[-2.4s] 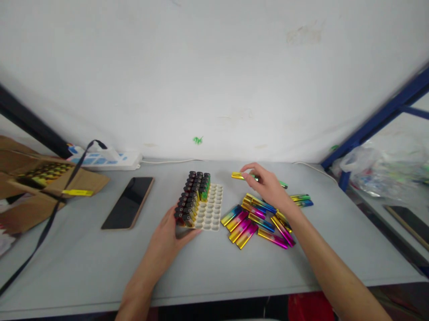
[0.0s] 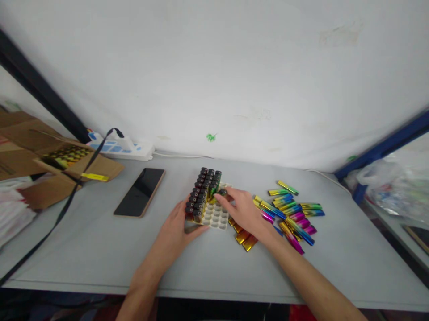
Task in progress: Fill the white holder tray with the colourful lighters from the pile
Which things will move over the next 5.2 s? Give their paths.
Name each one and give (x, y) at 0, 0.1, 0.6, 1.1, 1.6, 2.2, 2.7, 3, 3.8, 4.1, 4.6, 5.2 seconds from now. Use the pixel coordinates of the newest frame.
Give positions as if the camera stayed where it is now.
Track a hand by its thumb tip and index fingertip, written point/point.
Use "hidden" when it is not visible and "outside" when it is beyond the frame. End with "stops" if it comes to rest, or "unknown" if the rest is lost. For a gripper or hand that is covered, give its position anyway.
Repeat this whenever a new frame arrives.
green and gold lighter: (278, 192) (278, 192) (278, 192) (279, 190) (267, 179) (257, 182) (253, 193) (251, 196) (232, 191) (218, 199) (211, 198) (210, 198)
right hand: (215, 195)/(221, 203) (214, 197)/(219, 203) (207, 198)/(215, 198) (276, 189)/(272, 188) (269, 183)/(268, 180) (255, 173)/(248, 179) (237, 189)/(248, 208) (234, 189)/(247, 210) (227, 193)/(235, 201) (215, 200)/(225, 210) (205, 207)/(213, 206) (301, 194)/(298, 196)

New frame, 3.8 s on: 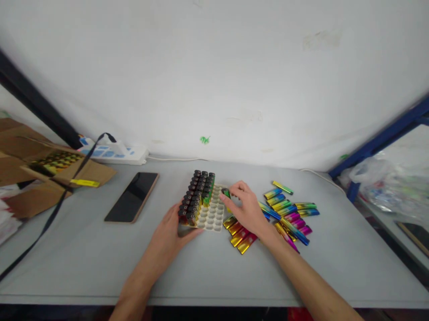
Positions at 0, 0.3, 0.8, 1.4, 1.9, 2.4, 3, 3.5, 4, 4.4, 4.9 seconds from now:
green and gold lighter: (226, 193) (212, 202) (206, 201) stops
green and gold lighter: (282, 187) (282, 187) (282, 187) (282, 187) (279, 182) (265, 176) (234, 190) (227, 187) (231, 190) stops
left hand: (200, 226)/(190, 206) (199, 226)/(190, 205) (199, 226)/(190, 205) (201, 224)/(190, 199) (199, 222)/(184, 192) (203, 237)/(174, 187) outside/(24, 180) (175, 147)/(171, 158) (188, 163)/(181, 176) (196, 166)/(188, 177) (193, 167)/(188, 178)
right hand: (221, 195)/(229, 204) (209, 203)/(219, 213) (200, 211)/(209, 209) (296, 194)/(294, 196) (280, 185)/(284, 185) (271, 168)/(263, 173) (242, 174)/(230, 197) (215, 178)/(226, 200) (228, 176)/(232, 196) (229, 181)/(233, 196) (233, 175)/(221, 188)

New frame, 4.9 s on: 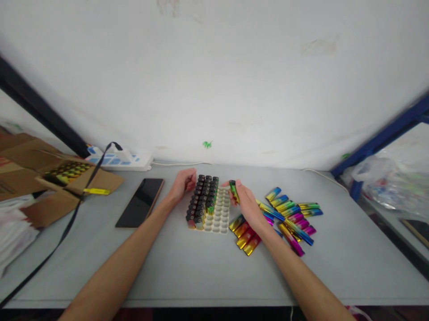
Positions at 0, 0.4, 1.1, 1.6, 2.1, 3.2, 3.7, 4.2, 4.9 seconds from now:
green and gold lighter: (234, 191) (227, 205) (212, 211) (209, 214) (209, 215) (208, 212) stops
left hand: (197, 172)/(192, 183) (197, 173)/(194, 183) (201, 173)/(198, 181) (201, 170)/(208, 169) (204, 176)/(211, 179) (209, 175)/(212, 179) stops
right hand: (236, 179)/(225, 191) (220, 202)/(221, 204) (212, 214)/(214, 211) (207, 221)/(214, 220) (204, 240)/(214, 220) (202, 233)/(212, 217) (274, 195)/(275, 196) (278, 199)/(290, 201) (275, 202)/(289, 199)

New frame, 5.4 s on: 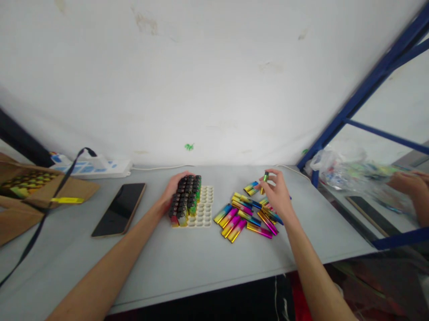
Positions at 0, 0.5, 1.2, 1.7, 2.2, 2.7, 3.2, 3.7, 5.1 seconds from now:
green and gold lighter: (264, 183) (215, 199) (215, 199) (216, 200) (217, 200) (215, 189) (222, 192) (217, 194) (197, 211)
right hand: (261, 180)/(265, 172) (210, 203)/(210, 201) (209, 205)/(206, 203) (213, 205)/(208, 206) (212, 205)/(210, 206) (212, 182)/(204, 180) (219, 175)/(223, 200) (213, 186)/(219, 202) (195, 212)/(200, 214)

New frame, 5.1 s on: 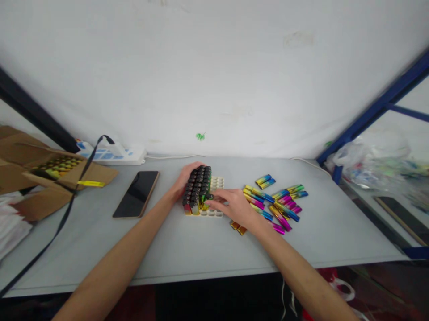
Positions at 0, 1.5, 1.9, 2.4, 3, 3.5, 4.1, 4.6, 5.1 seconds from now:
green and gold lighter: (296, 188) (294, 185) (275, 165) (231, 198) (234, 192) (238, 191) (231, 191) (211, 205) (203, 207)
right hand: (206, 202)/(210, 204) (292, 187)/(296, 186) (276, 169)/(271, 163) (225, 191)/(226, 194) (232, 180)/(234, 202) (234, 182)/(239, 199) (231, 181)/(226, 194) (208, 204)/(220, 205) (198, 218)/(209, 215)

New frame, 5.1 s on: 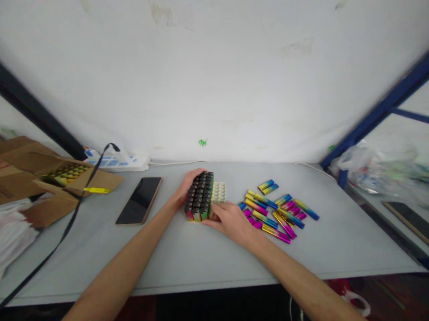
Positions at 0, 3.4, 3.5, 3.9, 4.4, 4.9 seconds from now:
blue and gold lighter: (265, 185) (223, 170) (219, 175) (217, 178) stops
right hand: (200, 224)/(212, 221) (217, 170)/(225, 179) (216, 173)/(223, 181) (218, 184)/(219, 185) (253, 179)/(251, 180) (265, 201)/(266, 199)

